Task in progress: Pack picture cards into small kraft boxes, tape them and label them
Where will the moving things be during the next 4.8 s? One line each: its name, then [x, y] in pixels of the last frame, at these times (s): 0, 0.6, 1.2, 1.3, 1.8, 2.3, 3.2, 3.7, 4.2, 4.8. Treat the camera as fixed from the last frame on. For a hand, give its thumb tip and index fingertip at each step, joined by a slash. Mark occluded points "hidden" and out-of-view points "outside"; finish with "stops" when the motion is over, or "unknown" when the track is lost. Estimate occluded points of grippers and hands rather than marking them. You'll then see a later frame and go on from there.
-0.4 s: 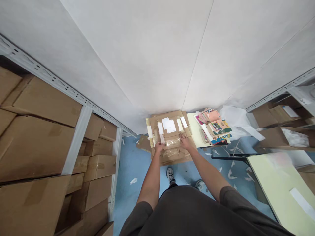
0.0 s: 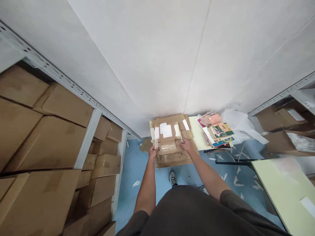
small kraft box with white labels: [168, 136] [198, 136] outside outside outside outside outside outside outside outside
left hand: [159, 145]/[157, 145] [180, 144]/[176, 138] [281, 164]/[274, 154] [294, 170]/[288, 160] [306, 167]/[307, 163] [289, 172]/[293, 168] outside outside [314, 184]/outside outside
right hand: [179, 144]/[179, 140] [207, 147]/[207, 142] outside outside outside unknown

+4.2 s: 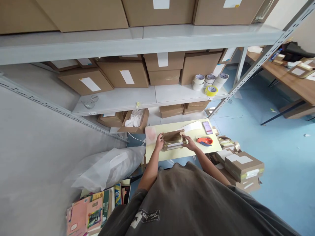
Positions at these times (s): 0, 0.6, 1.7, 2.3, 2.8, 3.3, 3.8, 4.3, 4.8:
small kraft box with white labels: [174, 140] [174, 141] [176, 144] [176, 144] [175, 143] [176, 144] [177, 145] stops
orange and blue tape dispenser: [205, 141] [205, 141] [205, 141] [205, 141] [202, 140] [203, 138] [182, 144] stops
left hand: [164, 139]/[163, 134] [165, 139]/[164, 137] [169, 143]/[164, 140] [168, 143]/[164, 140] [169, 142]/[164, 140] [170, 143]/[164, 140] [171, 143]/[166, 140] [176, 136]/[178, 142] [174, 137]/[173, 137]
right hand: [183, 145]/[182, 136] [179, 146]/[181, 139] [182, 147]/[186, 139] [197, 141]/[198, 133] [205, 142]/[205, 137] [202, 140]/[204, 139] [184, 147]/[183, 143] [184, 148]/[185, 144] [185, 146]/[186, 144]

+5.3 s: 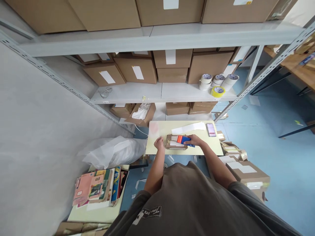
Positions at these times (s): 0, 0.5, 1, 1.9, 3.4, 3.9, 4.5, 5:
small kraft box with white labels: [176, 142] [176, 142] [177, 141] [181, 141] [177, 136] [177, 135] [179, 135] [179, 137]
orange and blue tape dispenser: [185, 140] [187, 140] [186, 142] [195, 143] [206, 146] stops
right hand: [185, 143]/[188, 142] [184, 143]/[189, 142] [185, 143]/[189, 142] [195, 142]/[198, 141] unknown

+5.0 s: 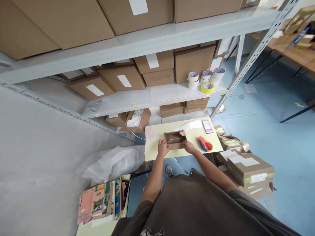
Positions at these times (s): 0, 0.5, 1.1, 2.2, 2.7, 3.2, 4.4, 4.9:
pink picture card packet: [150, 134] [150, 134] [150, 134] [152, 134] [152, 136] [153, 128] [175, 138] [175, 138]
left hand: [170, 147]/[169, 142] [172, 148]/[167, 143] [172, 148]/[169, 143] [149, 138]/[149, 134] [146, 142]/[147, 140] [145, 136]/[146, 131] unknown
right hand: [184, 144]/[181, 145] [183, 145]/[179, 137] [182, 139]/[182, 128] [156, 137]/[157, 132] [150, 138]/[152, 135] [151, 132]/[152, 132] [183, 131]/[180, 125] [190, 136]/[192, 130]

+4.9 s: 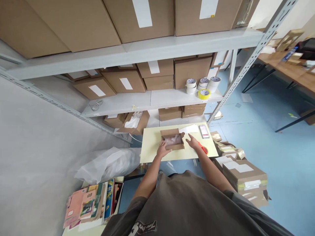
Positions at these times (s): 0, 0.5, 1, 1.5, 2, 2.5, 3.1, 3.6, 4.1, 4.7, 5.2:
small kraft box with white labels: [173, 140] [168, 142] [169, 143] [169, 144] [168, 143] [167, 142] [168, 143] stops
orange and blue tape dispenser: [203, 149] [203, 149] [203, 149] [203, 149] [198, 147] [197, 148] [183, 137] [174, 144] [173, 144] [172, 141] [172, 141]
left hand: [171, 150]/[167, 143] [164, 150]/[164, 148] [162, 147]/[159, 135] [164, 150]/[163, 142] [163, 147]/[163, 141] [163, 148]/[161, 141] [164, 149]/[164, 142] [165, 150]/[163, 141] [164, 141]/[166, 141] [158, 136]/[165, 139] [161, 137]/[161, 142]

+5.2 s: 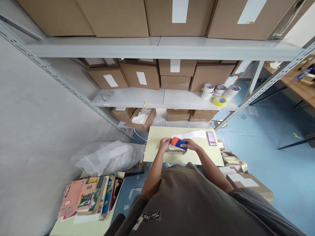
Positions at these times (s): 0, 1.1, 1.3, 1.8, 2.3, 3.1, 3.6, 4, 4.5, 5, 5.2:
small kraft box with white labels: [176, 147] [176, 147] [176, 147] [176, 147] [176, 146] [185, 149] [173, 147] [170, 146] [184, 147] [175, 145] [171, 145]
orange and blue tape dispenser: [180, 144] [186, 143] [183, 143] [182, 143] [183, 144] [215, 151] [183, 146] [175, 144] [208, 151] [187, 145] [174, 144]
left hand: [172, 138]/[170, 143] [159, 138]/[159, 143] [158, 141]/[160, 145] [164, 145]/[164, 147] [168, 142]/[168, 143] [177, 144]/[176, 145] [162, 140]/[163, 143] [167, 142]/[167, 143] [180, 143]/[179, 145] [167, 140]/[166, 141] [162, 139]/[163, 140]
right hand: [180, 146]/[182, 145] [185, 146]/[191, 146] [181, 143]/[188, 144] [180, 143]/[186, 145] [182, 144]/[185, 145] [212, 150]/[218, 152] [183, 146]/[189, 149] [174, 144]/[180, 146] [206, 150]/[211, 154] [187, 145]/[191, 148] [174, 144]/[179, 145]

